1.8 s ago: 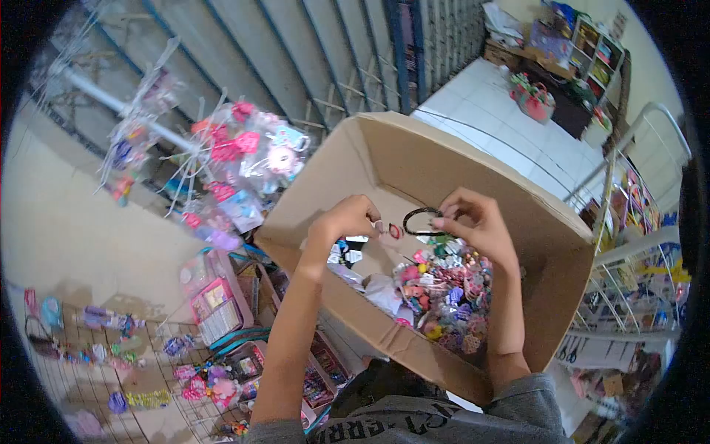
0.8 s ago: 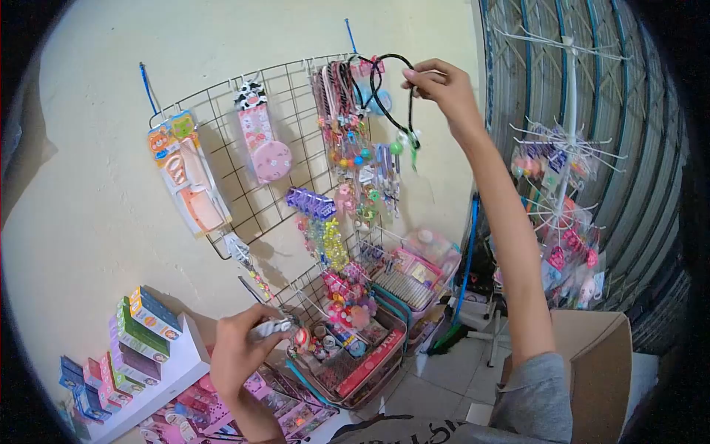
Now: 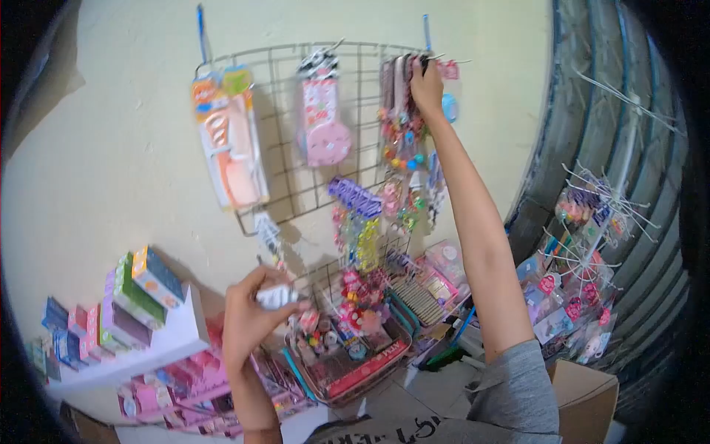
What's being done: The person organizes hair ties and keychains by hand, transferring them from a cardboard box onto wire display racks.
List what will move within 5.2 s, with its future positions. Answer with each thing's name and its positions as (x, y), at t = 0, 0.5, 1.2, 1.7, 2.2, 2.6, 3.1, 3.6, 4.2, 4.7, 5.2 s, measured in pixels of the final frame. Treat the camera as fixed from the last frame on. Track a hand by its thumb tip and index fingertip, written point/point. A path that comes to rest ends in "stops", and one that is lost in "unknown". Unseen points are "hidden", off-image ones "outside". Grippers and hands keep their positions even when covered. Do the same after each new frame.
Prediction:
black hair tie with green charm: (423, 67) (425, 87) stops
red charm keychain on white card: (286, 302) (327, 278) (318, 348) (310, 338) (309, 339) (304, 329) hidden hidden hidden hidden hidden
fluffy pink plush keychain: hidden hidden hidden hidden hidden hidden hidden hidden outside outside (557, 431)
round yellow charm keychain on white card: hidden hidden hidden hidden hidden hidden hidden hidden outside outside (577, 433)
left hand: (301, 304)/(283, 285) (348, 289)/(331, 262) (314, 355)/(311, 352) (304, 340)/(301, 340) (304, 338)/(302, 339) (298, 327)/(299, 331) (435, 380)/(424, 378) (561, 433)/(563, 428) outside outside (573, 412)/(580, 411)
right hand: (413, 58)/(428, 55) (358, 259)/(360, 235) (324, 347)/(325, 347) (316, 338)/(317, 335) (315, 339)/(315, 337) (309, 328)/(313, 327) (514, 391)/(514, 374) outside outside unknown

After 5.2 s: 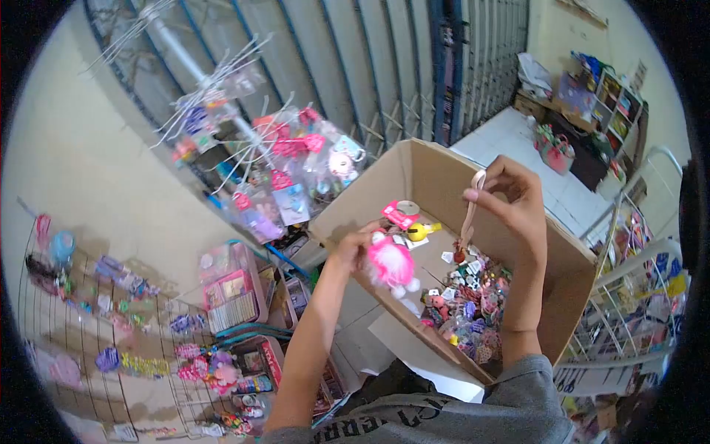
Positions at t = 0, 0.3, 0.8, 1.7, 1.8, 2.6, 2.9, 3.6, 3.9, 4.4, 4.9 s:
pale pink hair tie with red bead: (469, 216) (300, 247) (72, 330) (49, 263) (53, 262) hidden hidden hidden hidden hidden hidden
fluffy pink plush keychain: (390, 263) (292, 344) outside (223, 437) (219, 434) outside outside outside outside outside outside
round yellow charm keychain on white card: (417, 232) (296, 308) (234, 423) (205, 415) (202, 410) (231, 429) (253, 439) (235, 417) (240, 411) (250, 418) (268, 428)
left hand: (369, 244)/(390, 220) (264, 344)/(273, 303) outside/(232, 434) (208, 437)/(203, 414) (206, 433)/(199, 410) outside/(232, 429) outside/(260, 442) outside/(253, 443) outside outside/(262, 442) outside
right hand: (469, 195)/(480, 186) (290, 214)/(306, 188) (48, 306)/(50, 296) (28, 246)/(31, 245) (35, 248)/(36, 246) (221, 423)/(217, 419) (247, 438)/(241, 437) (230, 409)/(235, 417) (238, 403)/(237, 413) (241, 410)/(242, 415) (273, 437)/(272, 436)

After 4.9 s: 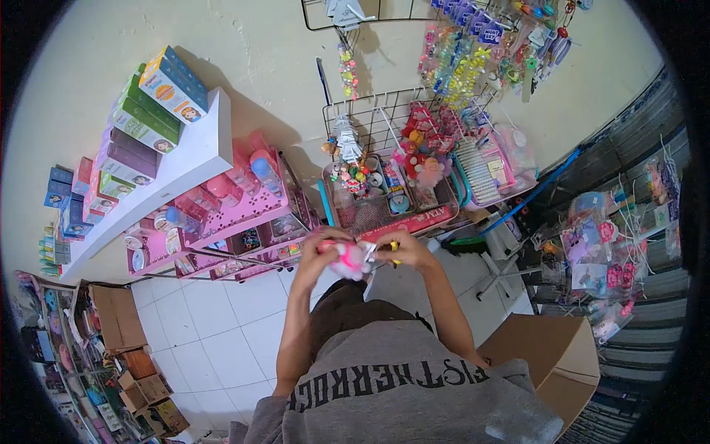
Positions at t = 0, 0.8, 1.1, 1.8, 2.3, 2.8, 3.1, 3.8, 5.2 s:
fluffy pink plush keychain: (348, 261) (330, 267) (344, 259) (411, 243) (435, 184) (437, 163) (438, 160) (435, 139) hidden
round yellow charm keychain on white card: (388, 251) (370, 194) (368, 188) hidden hidden hidden hidden hidden hidden
left hand: (339, 253)/(347, 241) (326, 258)/(324, 235) (344, 252)/(343, 227) (401, 241)/(409, 224) (435, 197)/(431, 183) (436, 194)/(438, 176) (433, 189)/(438, 174) (438, 152)/(434, 139) (579, 342)/(589, 329)
right hand: (376, 258)/(373, 253) (360, 176)/(361, 175) (359, 169)/(360, 170) (415, 203)/(409, 203) (456, 159)/(447, 154) (452, 166)/(457, 153) (443, 169)/(449, 151) (438, 159)/(448, 145) (468, 396)/(476, 393)

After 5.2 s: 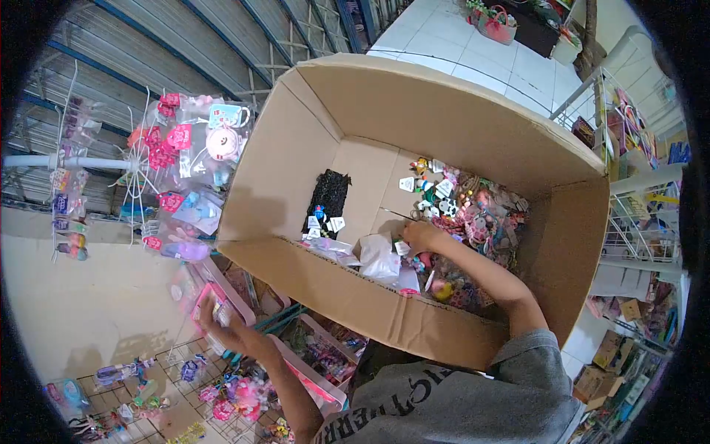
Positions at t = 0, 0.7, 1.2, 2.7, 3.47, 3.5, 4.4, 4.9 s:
peach ball keychain on white card: hidden (421, 193) (283, 287) outside outside outside outside outside
yellow and green figure keychain on card: hidden hidden (381, 268) outside outside outside outside outside
left hand: (229, 304)/(210, 298) (364, 247)/(354, 230) (377, 279)/(368, 209) outside outside outside outside outside
right hand: (411, 261)/(405, 242) (423, 200)/(421, 174) (322, 265)/(311, 211) outside outside/(248, 443) outside/(252, 443) outside/(279, 443) (279, 438)/(282, 434)

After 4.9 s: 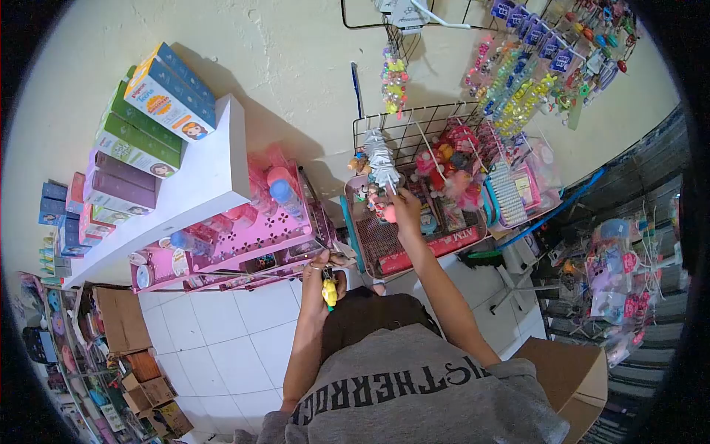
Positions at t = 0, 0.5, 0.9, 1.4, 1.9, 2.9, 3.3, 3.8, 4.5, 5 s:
yellow and green figure keychain on card: (330, 292) (333, 282) (348, 289) (364, 297) (377, 301) (359, 282) (356, 287) (340, 308) (372, 325) (353, 302)
thin necklace on white card: hidden (363, 235) (391, 243) (413, 219) (479, 184) (468, 48) (458, 40) (421, 28) stops
small dark charm keychain on card: hidden hidden hidden (401, 275) (405, 282) (388, 262) (387, 266) (381, 284) (430, 236) (431, 217)
left hand: (320, 254)/(337, 264) (328, 239)/(348, 252) (355, 242)/(371, 264) (382, 259)/(393, 274) (401, 278)/(405, 284) (371, 250)/(382, 260) (370, 256)/(381, 266) (353, 273)/(369, 284) (396, 306)/(406, 303) (373, 279)/(378, 282)
right hand: (389, 190)/(386, 191) (401, 199)/(397, 201) (400, 249)/(394, 246) (414, 216)/(418, 208) (484, 176)/(482, 170) (463, 46)/(477, 23) (449, 36)/(457, 16) (418, 205)/(410, 185) (427, 237)/(431, 210) (434, 218)/(442, 198)

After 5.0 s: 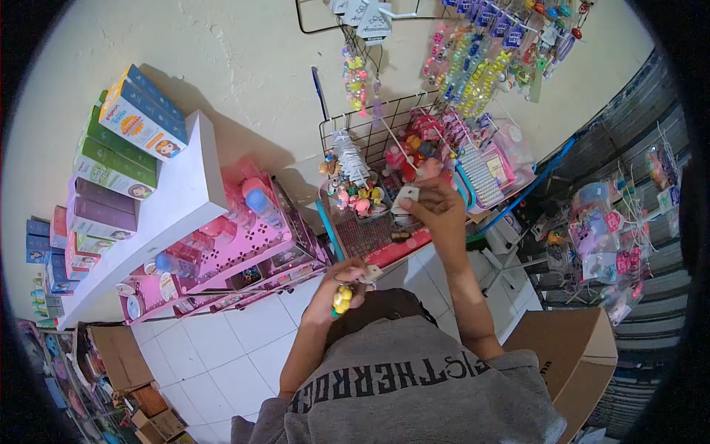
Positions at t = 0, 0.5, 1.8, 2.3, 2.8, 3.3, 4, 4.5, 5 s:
yellow and green figure keychain on card: (342, 299) (328, 289) (359, 242) (360, 239) (351, 214) hidden hidden hidden hidden
small dark charm keychain on card: (405, 203) (369, 198) hidden hidden hidden hidden hidden hidden hidden
white and teal figure keychain on card: hidden hidden hidden hidden hidden hidden (526, 394) (534, 390) (629, 369)
orange figure keychain on card: hidden hidden hidden hidden hidden hidden (523, 407) (537, 417) (628, 389)
left hand: (357, 272)/(363, 275) (332, 255)/(344, 255) (368, 235)/(362, 219) (367, 234)/(364, 219) (364, 232)/(347, 217) (567, 325)/(576, 299) (519, 399)/(525, 394) (533, 389)/(535, 386) (634, 360)/(639, 352)
right hand: (408, 203)/(413, 183) (375, 195)/(374, 186) (372, 199)/(369, 201) (370, 201)/(367, 200) (365, 187)/(375, 188) (591, 357)/(591, 345) (518, 411)/(523, 409) (536, 422)/(540, 420) (631, 392)/(634, 391)

